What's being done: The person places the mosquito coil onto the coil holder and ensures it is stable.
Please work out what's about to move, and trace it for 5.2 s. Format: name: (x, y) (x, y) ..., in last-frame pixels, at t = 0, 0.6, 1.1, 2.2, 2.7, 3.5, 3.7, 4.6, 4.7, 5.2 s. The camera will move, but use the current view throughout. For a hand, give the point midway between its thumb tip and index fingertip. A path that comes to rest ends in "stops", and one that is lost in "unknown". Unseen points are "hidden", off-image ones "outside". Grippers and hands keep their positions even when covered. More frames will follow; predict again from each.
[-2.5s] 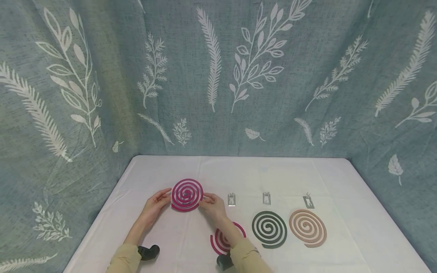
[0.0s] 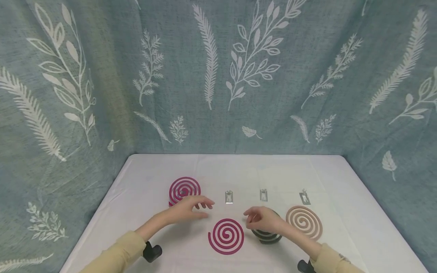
magenta spiral mosquito coil: (226, 236) (226, 236) (226, 236) (226, 236) (226, 234) (227, 233) (226, 233) (230, 216) (230, 213) (231, 201)
left hand: (203, 208) (207, 224) (209, 228) (208, 227) (208, 225) (208, 225) (207, 225) (209, 208) (210, 205) (208, 194)
right hand: (236, 218) (234, 228) (233, 231) (230, 230) (230, 227) (230, 226) (230, 226) (234, 209) (234, 207) (236, 196)

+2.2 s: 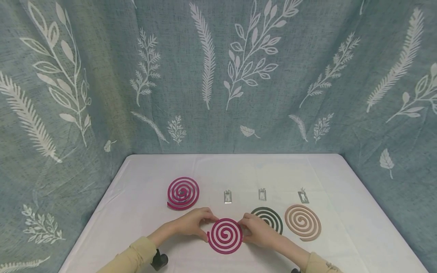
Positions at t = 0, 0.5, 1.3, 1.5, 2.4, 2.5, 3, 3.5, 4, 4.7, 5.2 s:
magenta spiral mosquito coil: (225, 236) (225, 235) (225, 233) (225, 233) (228, 217) (229, 213) (230, 201) (229, 191) (229, 183) (230, 175) (230, 173)
left hand: (207, 227) (207, 226) (206, 225) (206, 225) (208, 209) (208, 206) (206, 195) (206, 187) (205, 180) (203, 172) (203, 172)
right hand: (229, 230) (229, 228) (229, 226) (229, 226) (232, 209) (233, 207) (235, 196) (235, 188) (235, 181) (238, 175) (237, 175)

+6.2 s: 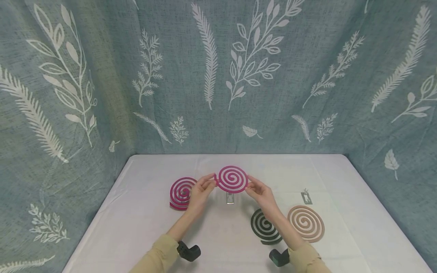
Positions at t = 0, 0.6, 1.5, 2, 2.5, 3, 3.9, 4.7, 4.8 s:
magenta spiral mosquito coil: (232, 180) (233, 183) (231, 187) (231, 188) stops
left hand: (207, 177) (208, 181) (207, 185) (207, 187) (208, 188) stops

